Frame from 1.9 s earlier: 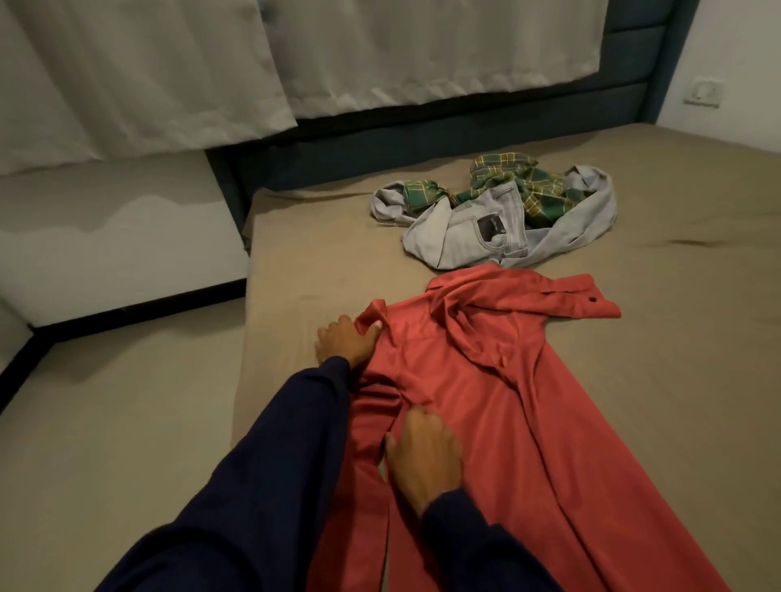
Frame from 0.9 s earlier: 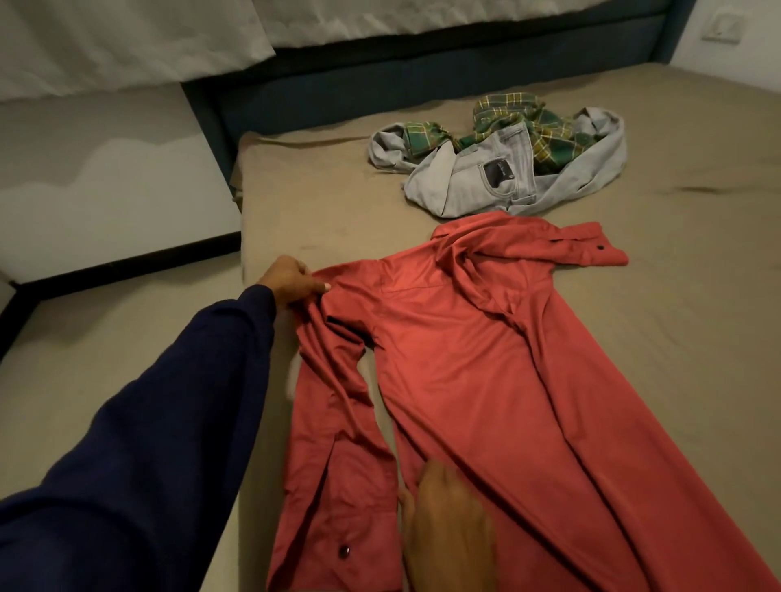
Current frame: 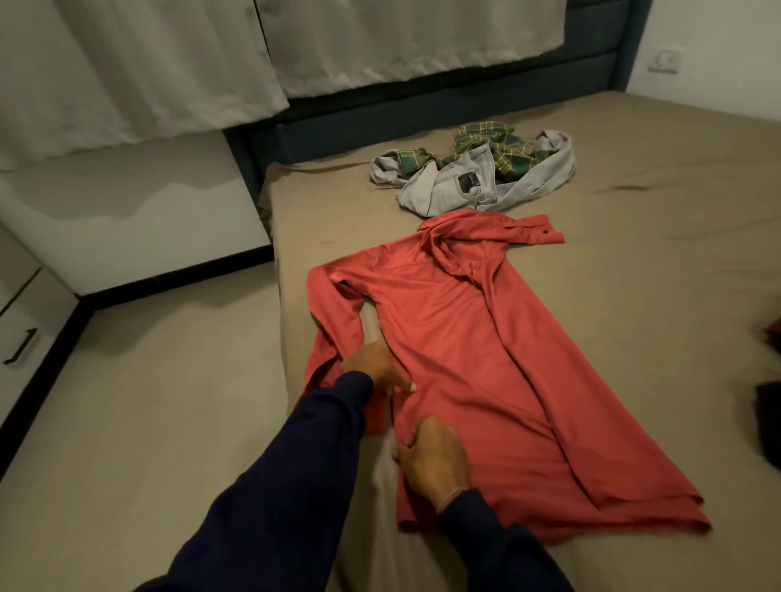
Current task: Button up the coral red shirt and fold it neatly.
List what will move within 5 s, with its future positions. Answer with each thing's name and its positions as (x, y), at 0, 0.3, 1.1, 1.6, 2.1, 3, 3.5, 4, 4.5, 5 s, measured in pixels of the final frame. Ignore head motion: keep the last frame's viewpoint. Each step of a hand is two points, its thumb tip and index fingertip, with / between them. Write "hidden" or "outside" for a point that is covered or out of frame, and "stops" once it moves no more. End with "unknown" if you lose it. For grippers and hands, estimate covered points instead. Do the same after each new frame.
coral red shirt: (476, 360) (472, 367) (473, 374) (475, 376) (470, 370) (463, 340) (459, 326) (481, 314) (477, 320) (478, 324)
left hand: (412, 385)/(391, 381) (397, 396)/(387, 398) (385, 397)/(380, 390) (382, 399)/(365, 391) (381, 329)/(378, 340) (361, 264)/(336, 287) (345, 249)/(330, 260) (453, 227)/(437, 241) (430, 282)/(424, 278) (453, 361)/(450, 355)
right hand: (402, 436)/(415, 437) (392, 450)/(395, 442) (390, 503)/(393, 483) (395, 522)/(398, 517) (369, 396)/(391, 387) (368, 330)/(391, 325) (382, 306)/(385, 310) (444, 284)/(439, 287) (453, 321)/(468, 302) (470, 347)/(463, 338)

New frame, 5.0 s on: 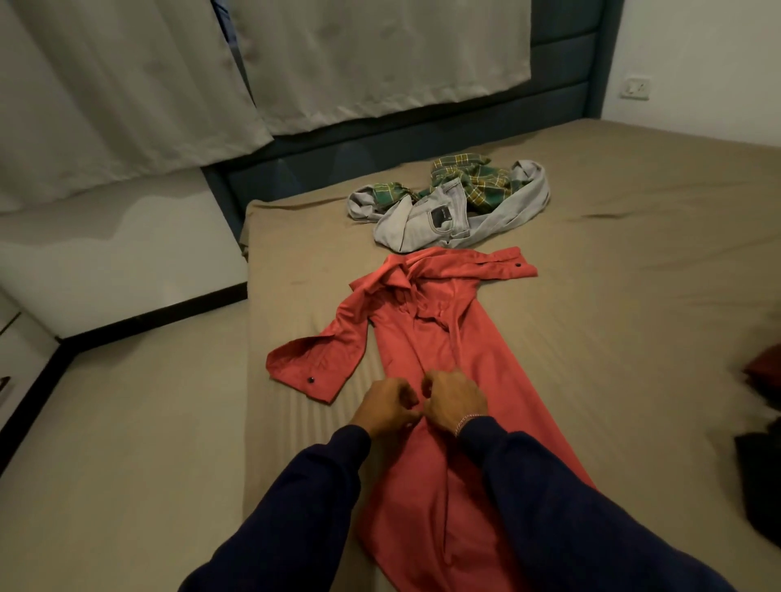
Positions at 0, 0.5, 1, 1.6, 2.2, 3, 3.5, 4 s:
coral red shirt: (442, 372) (449, 392) (464, 405) (468, 425) (474, 440) (481, 443) (480, 444) (462, 385)
left hand: (416, 413)/(413, 406) (457, 480)/(444, 486) (434, 489)/(436, 507) (476, 574)/outside outside outside outside (423, 355)/(415, 352)
right hand: (432, 397)/(426, 388) (452, 441)/(445, 434) (489, 499)/(473, 491) (513, 539)/(491, 525) (519, 561)/(518, 540) outside (545, 587)/(578, 589) (456, 428)/(467, 427)

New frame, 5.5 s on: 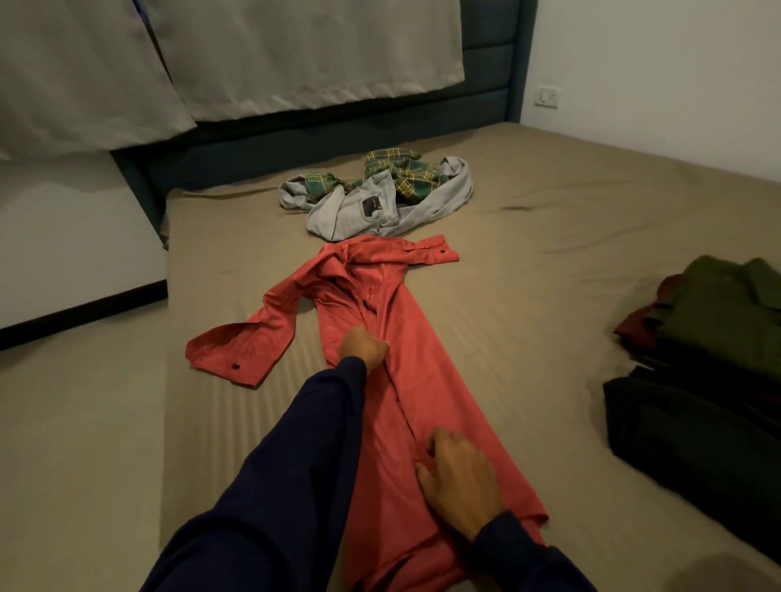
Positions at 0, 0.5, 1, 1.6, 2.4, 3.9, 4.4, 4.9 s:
coral red shirt: (400, 378) (402, 383) (399, 381) (389, 335) (388, 319) (383, 304) (397, 331) (393, 367)
left hand: (387, 345)/(371, 354) (398, 364)/(383, 360) (386, 350)/(375, 356) (393, 266)/(387, 280) (402, 302)/(404, 300) (397, 280)/(395, 280) (370, 271)/(380, 282) (400, 330)/(397, 335)
right hand: (416, 459)/(430, 447) (422, 469)/(424, 475) (441, 384)/(448, 392) (438, 243)/(462, 245) (387, 71)/(384, 68) (433, 97)/(430, 88) (488, 288)/(488, 271) (490, 415)/(484, 401)

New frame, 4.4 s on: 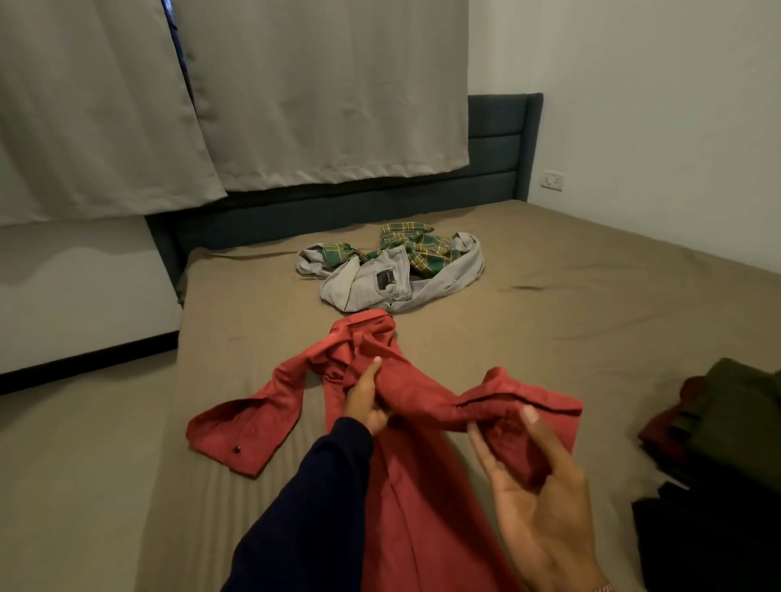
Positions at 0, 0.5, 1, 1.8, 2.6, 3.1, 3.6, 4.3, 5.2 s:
coral red shirt: (409, 433) (403, 475) (410, 498) (397, 474) (387, 418) (369, 413) (366, 420) (373, 431) (370, 399)
left hand: (382, 358)/(391, 367) (410, 428)/(406, 431) (384, 468)/(364, 455) (401, 473)/(393, 436) (393, 413)/(371, 379) (259, 415)/(214, 417) (243, 407)/(255, 418) (234, 415)/(254, 430) (337, 369)/(331, 357)
right hand: (510, 413)/(508, 387) (512, 556)/(503, 531) outside (408, 507)/(416, 490) (370, 354)/(378, 338) (267, 410)/(269, 388) (267, 405)/(263, 416) (267, 433)/(260, 426) (372, 118)/(380, 126)

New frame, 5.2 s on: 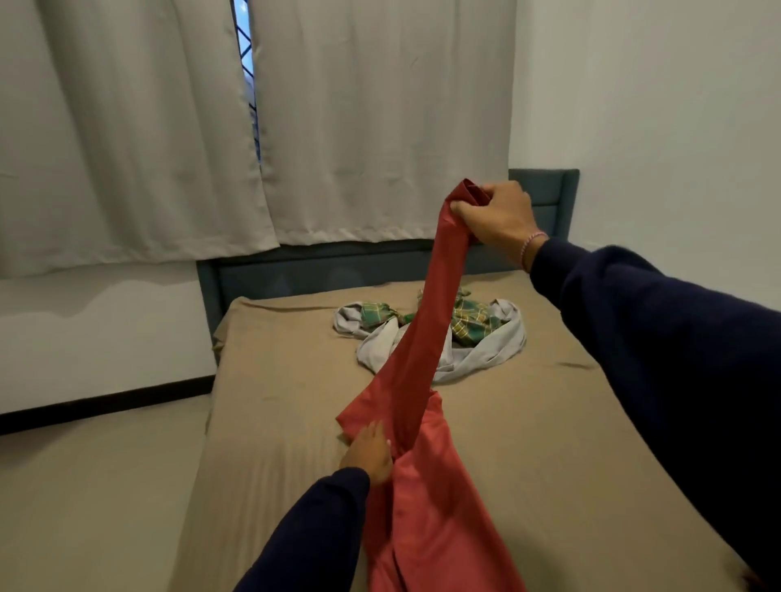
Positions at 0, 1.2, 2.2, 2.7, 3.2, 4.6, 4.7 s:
coral red shirt: (427, 488) (431, 486) (453, 526) (456, 573) (453, 562) outside outside
left hand: (383, 443)/(376, 427) (379, 422)/(378, 410) (402, 473)/(401, 483) (402, 476)/(399, 500) (396, 516)/(384, 499) outside/(417, 591) outside
right hand: (453, 201)/(459, 209) (400, 168)/(391, 168) (487, 263)/(480, 278) outside unknown

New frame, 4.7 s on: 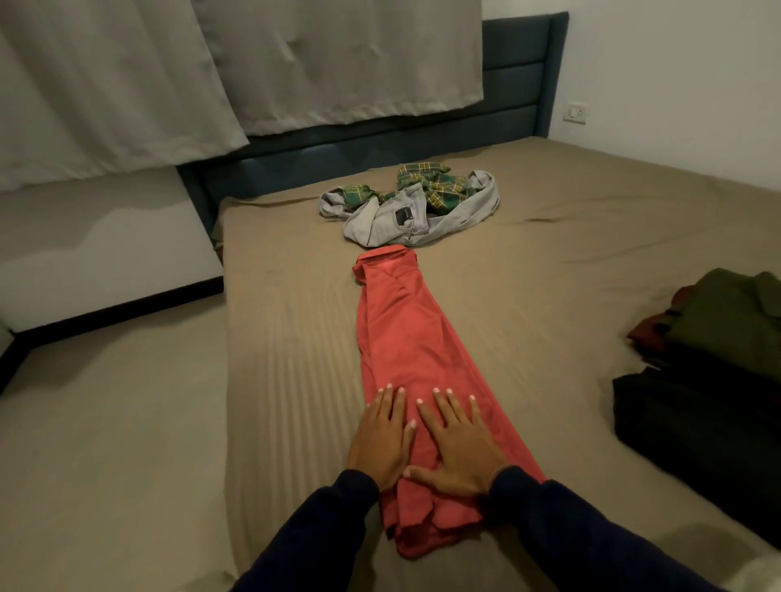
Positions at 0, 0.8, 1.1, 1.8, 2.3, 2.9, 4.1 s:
coral red shirt: (417, 378) (431, 393) (436, 406) (417, 343) (412, 342) (418, 380) (418, 373)
left hand: (415, 417)/(399, 387) (423, 485)/(413, 472) (423, 509)/(387, 479) (341, 297)/(373, 323) (374, 372)/(355, 388) (344, 422)/(358, 440) (354, 332)/(352, 349)
right hand: (405, 467)/(421, 394) (495, 455)/(498, 460) (504, 488)/(503, 484) (476, 281)/(448, 313) (456, 370)/(469, 377) (472, 419)/(484, 439) (465, 314)/(469, 315)

